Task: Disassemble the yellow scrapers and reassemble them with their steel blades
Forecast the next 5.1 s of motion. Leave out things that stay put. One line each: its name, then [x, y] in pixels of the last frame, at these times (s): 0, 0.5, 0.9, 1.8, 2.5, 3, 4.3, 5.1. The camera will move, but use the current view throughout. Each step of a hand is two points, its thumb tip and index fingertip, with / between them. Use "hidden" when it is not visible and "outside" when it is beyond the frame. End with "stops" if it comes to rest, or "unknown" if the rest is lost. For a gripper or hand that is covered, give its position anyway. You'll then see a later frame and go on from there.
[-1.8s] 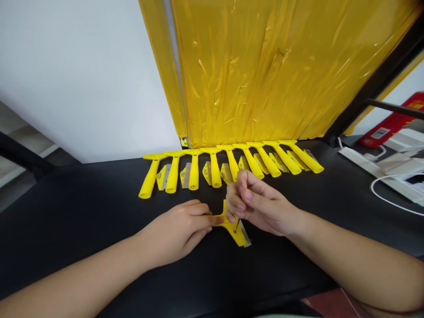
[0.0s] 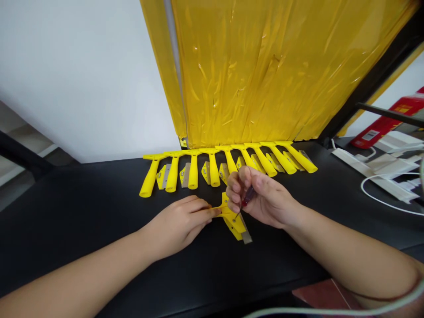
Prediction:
yellow scraper handle: [222, 210] [221, 206] [217, 194] [214, 194] [208, 187] [205, 187] stops
yellow clamp plate: [235, 231] [235, 231] [235, 231] [235, 231] [235, 231] [230, 222] [230, 226] [230, 226]
small screwdriver: [243, 203] [260, 191] [249, 194] [247, 193] [252, 187] hidden hidden hidden
left hand: [209, 220]/[223, 215] [207, 217]/[220, 211] [202, 209]/[214, 199] [203, 209]/[211, 202] [198, 203]/[203, 196] stops
right hand: [253, 177]/[252, 190] [267, 150]/[263, 165] [230, 207]/[226, 186] [227, 208]/[226, 200] [232, 202]/[231, 200] [237, 238]/[226, 216] [239, 250]/[218, 219] [238, 250]/[220, 219]

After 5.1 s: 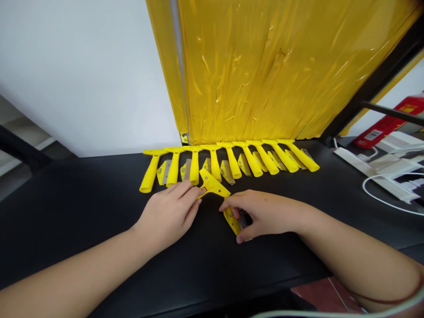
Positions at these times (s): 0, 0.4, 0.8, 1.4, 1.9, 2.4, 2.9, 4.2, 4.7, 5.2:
right hand: [239, 247]/[221, 215] [239, 244]/[220, 214] [238, 245]/[219, 214] [236, 240]/[220, 213] [233, 230]/[218, 209] [233, 234]/[217, 206] [234, 243]/[217, 202] [235, 241]/[221, 205] [234, 240]/[219, 203] [236, 239]/[218, 208]

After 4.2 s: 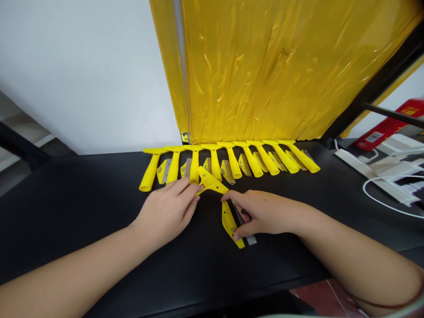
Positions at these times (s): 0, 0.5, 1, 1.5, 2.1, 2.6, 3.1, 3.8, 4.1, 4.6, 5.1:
right hand: [235, 241]/[221, 205] [233, 240]/[219, 203] [236, 239]/[218, 208] [233, 242]/[224, 213] [229, 249]/[222, 206] [229, 248]/[223, 206] [229, 249]/[224, 218] [234, 245]/[226, 213] [236, 244]/[226, 212] [236, 243]/[225, 215] [234, 195]/[231, 184]

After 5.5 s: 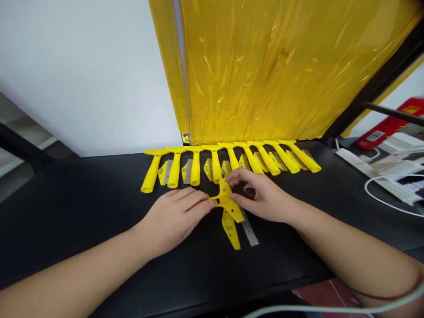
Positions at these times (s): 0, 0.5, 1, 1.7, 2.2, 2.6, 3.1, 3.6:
yellow scraper handle: [219, 201] [220, 204] [202, 178] [200, 179] [199, 177] [204, 184] [196, 186] [193, 186]
steel blade: [248, 227] [248, 227] [248, 227] [248, 227] [248, 227] [244, 221] [249, 231] [265, 227]
small screwdriver: [250, 190] [248, 194] [252, 191] [257, 187] [256, 197] [259, 192] stops
left hand: [206, 210]/[215, 205] [204, 213]/[217, 209] [195, 194]/[199, 185] [193, 194]/[197, 184] [196, 191]/[199, 181] [200, 197]/[202, 187] [193, 200]/[196, 189] [190, 199]/[192, 189]
right hand: [233, 197]/[226, 184] [229, 200]/[228, 199] [234, 210]/[234, 210] [242, 195]/[243, 196] [248, 203]/[246, 204] [254, 245]/[250, 237] [269, 254]/[263, 255] [277, 248]/[274, 253]

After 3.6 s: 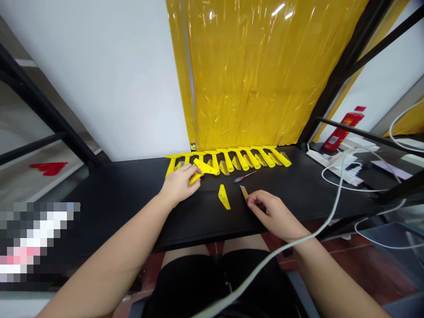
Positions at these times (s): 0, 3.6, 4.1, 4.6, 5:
yellow scraper handle: [199, 172] [235, 137] [238, 135] [237, 133] [241, 139]
yellow clamp plate: [224, 197] [224, 197] [224, 197] [224, 197] [222, 185]
steel blade: [245, 195] [230, 197] [230, 197] [230, 197] [227, 186]
left hand: [197, 180]/[199, 175] [315, 270]/[325, 289] [310, 231]/[339, 257] unknown
right hand: [251, 205]/[249, 208] [233, 143]/[236, 147] [237, 138]/[239, 143] [234, 138]/[237, 142] [240, 146]/[242, 148]

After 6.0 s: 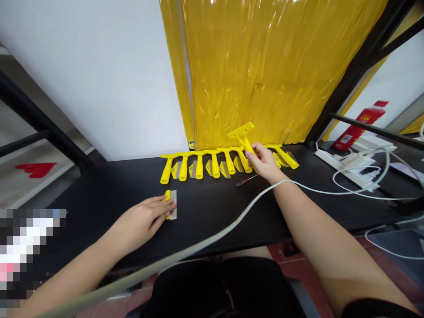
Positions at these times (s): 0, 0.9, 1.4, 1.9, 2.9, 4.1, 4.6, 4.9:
yellow scraper handle: [246, 143] [244, 145] [237, 148] [227, 162] [145, 164] [150, 167] stops
yellow clamp plate: [168, 198] [159, 171] [157, 174] stops
steel blade: [174, 204] [159, 177] [161, 171] stops
left hand: [169, 214]/[178, 207] [156, 178]/[162, 174] [154, 162]/[159, 161] [228, 188]/[228, 181] [149, 168]/[146, 162] [155, 167]/[151, 162] stops
right hand: [246, 153]/[248, 154] [244, 154]/[247, 155] [238, 157]/[241, 158] [220, 169]/[222, 167] [278, 143]/[277, 143] [282, 156]/[285, 153] [282, 157]/[285, 153] [283, 154]/[289, 152]

